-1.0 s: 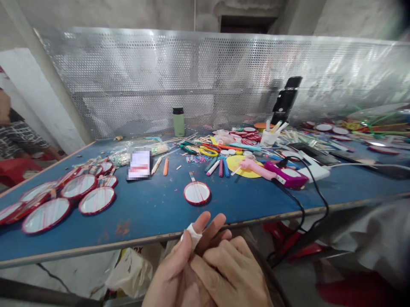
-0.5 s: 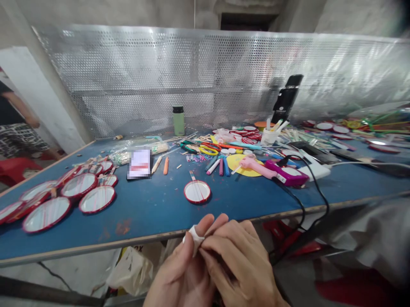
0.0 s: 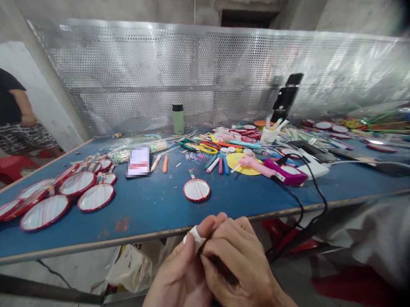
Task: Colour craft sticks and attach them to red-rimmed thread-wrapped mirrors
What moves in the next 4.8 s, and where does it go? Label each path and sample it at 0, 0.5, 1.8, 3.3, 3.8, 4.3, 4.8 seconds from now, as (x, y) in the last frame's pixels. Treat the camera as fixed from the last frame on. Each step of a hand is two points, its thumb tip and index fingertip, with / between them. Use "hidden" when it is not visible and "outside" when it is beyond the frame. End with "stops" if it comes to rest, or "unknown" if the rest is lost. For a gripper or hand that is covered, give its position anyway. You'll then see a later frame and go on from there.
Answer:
left hand: (194, 233)/(213, 222) (189, 229)/(207, 215) (193, 235)/(212, 221) (222, 269)/(222, 276) (206, 256)/(211, 259) (174, 189)/(180, 181) (179, 183)/(188, 163)
right hand: (210, 249)/(209, 266) (207, 243)/(203, 254) (204, 252)/(199, 262) (221, 298)/(207, 259) (229, 277)/(213, 236) (221, 189)/(214, 182) (207, 200)/(204, 173)

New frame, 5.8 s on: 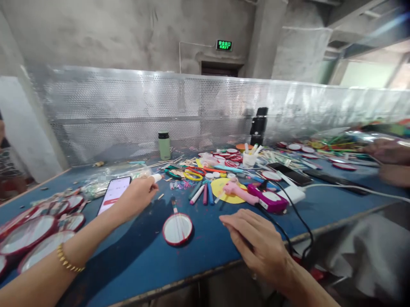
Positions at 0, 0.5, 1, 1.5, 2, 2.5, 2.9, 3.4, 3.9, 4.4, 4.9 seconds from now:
red-rimmed round mirror with craft stick handle: (177, 229) (177, 229) (177, 229) (177, 229) (177, 229) (177, 229) (177, 229) (177, 229) (177, 229) (175, 232) (152, 233)
left hand: (158, 186)/(158, 192) (179, 226)/(175, 206) (179, 237)/(175, 197) (170, 208)/(172, 216) (162, 201)/(161, 211) (157, 200)/(156, 206) (160, 206)/(160, 212) (179, 238)/(178, 203) (186, 246)/(186, 206) (180, 242)/(180, 202) (120, 224)/(147, 196)
right hand: (233, 226)/(220, 220) (223, 228)/(211, 224) (186, 239)/(184, 206) (178, 243)/(177, 208) (221, 217)/(217, 200) (241, 190)/(244, 193) (238, 190)/(237, 186) (223, 204)/(222, 195) (203, 233)/(198, 217) (206, 232)/(200, 220) (190, 243)/(178, 248)

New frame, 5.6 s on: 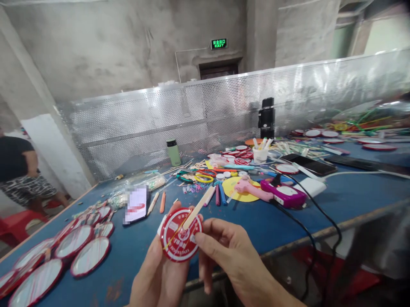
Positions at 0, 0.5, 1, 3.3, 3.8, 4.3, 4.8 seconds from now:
red-rimmed round mirror with craft stick handle: (181, 235) (191, 244) (191, 244) (196, 249) stops
pink hot glue gun: (250, 188) (250, 188) (250, 188) hidden (230, 165) (228, 174) (220, 187)
left hand: (159, 234)/(172, 208) (181, 255)/(172, 219) (192, 258)/(183, 220) (164, 241)/(168, 226) (166, 241)/(168, 227) unknown

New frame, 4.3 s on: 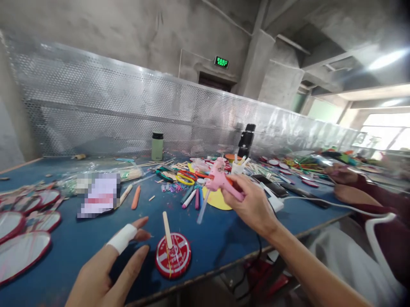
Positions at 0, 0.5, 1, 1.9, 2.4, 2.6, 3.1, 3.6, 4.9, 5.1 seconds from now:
pink hot glue gun: (221, 179) (212, 191) (207, 191) (195, 199) stops
right hand: (224, 189)/(225, 182) (220, 196)/(208, 209) (201, 197)/(200, 213) (189, 211)/(201, 220) (185, 209)/(199, 218) (185, 209)/(200, 218) (185, 209)/(200, 217) (185, 208)/(200, 217) (187, 210)/(199, 220) (186, 211)/(202, 220)

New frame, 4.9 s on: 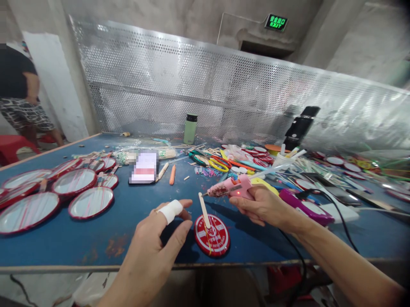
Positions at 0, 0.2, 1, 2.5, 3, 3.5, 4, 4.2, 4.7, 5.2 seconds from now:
pink hot glue gun: (236, 188) (236, 187) (237, 187) hidden (283, 200) (280, 202) (278, 204) (277, 204) stops
short wooden stick piece: (186, 178) (186, 178) (186, 178) hidden (187, 178) (200, 193) (203, 195) stops
left hand: (186, 217)/(188, 202) (186, 219)/(188, 203) (187, 218)/(188, 201) (191, 178)/(188, 172) (191, 179)/(188, 174) (196, 193)/(201, 192) (197, 192)/(200, 195) (198, 192)/(200, 195) (196, 192)/(199, 194) (197, 186)/(206, 189)

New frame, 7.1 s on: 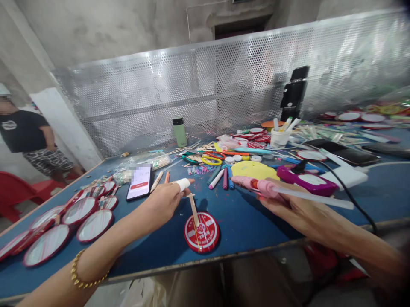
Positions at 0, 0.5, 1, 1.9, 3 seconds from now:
pink hot glue gun: (260, 187) (261, 185) (263, 173) (259, 176) (270, 182)
left hand: (183, 191)/(191, 197) (181, 188)/(190, 186) (181, 186)/(186, 180) (182, 194)/(193, 186) (175, 192)/(187, 186)
right hand: (264, 198)/(255, 198) (263, 201)/(255, 196) (265, 178)/(266, 179) (263, 174)/(265, 174) (233, 175)/(231, 169)

